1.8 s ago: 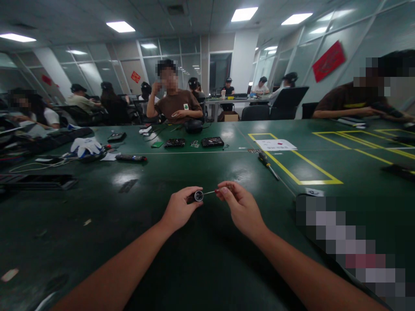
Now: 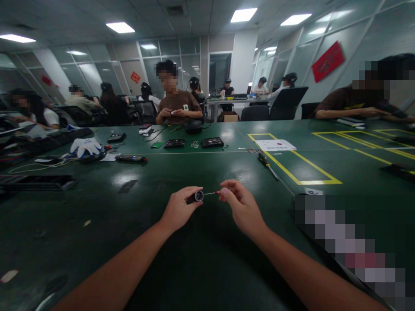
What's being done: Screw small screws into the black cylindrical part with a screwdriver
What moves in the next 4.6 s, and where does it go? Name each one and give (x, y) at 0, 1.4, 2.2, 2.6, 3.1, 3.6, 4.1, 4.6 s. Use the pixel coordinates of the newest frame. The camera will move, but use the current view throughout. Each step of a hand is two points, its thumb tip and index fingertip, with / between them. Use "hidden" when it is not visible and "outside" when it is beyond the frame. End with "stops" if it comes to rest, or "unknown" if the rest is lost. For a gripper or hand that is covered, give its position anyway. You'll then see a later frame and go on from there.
right hand: (222, 188)/(219, 188) (226, 181)/(223, 184) (224, 186)/(220, 188) (225, 183)/(221, 187) (230, 179)/(225, 184) (222, 187)/(216, 190) (228, 179)/(225, 187) (224, 182)/(221, 185)

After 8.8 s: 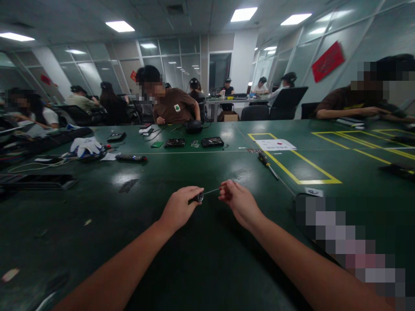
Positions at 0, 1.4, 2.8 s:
small red-handled screwdriver: (220, 187) (222, 187) (243, 175)
left hand: (197, 201)/(205, 189) (195, 201)/(201, 189) (230, 203)/(225, 200)
right hand: (227, 178)/(224, 185) (228, 178)/(225, 182) (253, 166)/(247, 172)

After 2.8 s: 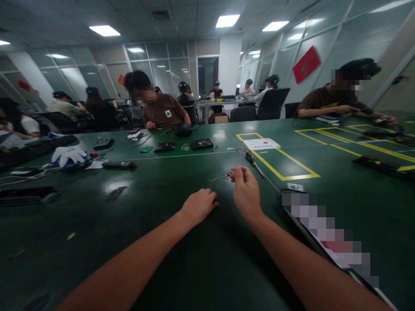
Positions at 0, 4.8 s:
small red-handled screwdriver: (228, 175) (216, 180)
left hand: (219, 203)/(214, 201) (97, 182)/(97, 192)
right hand: (236, 167)/(232, 172) (217, 179)/(216, 178)

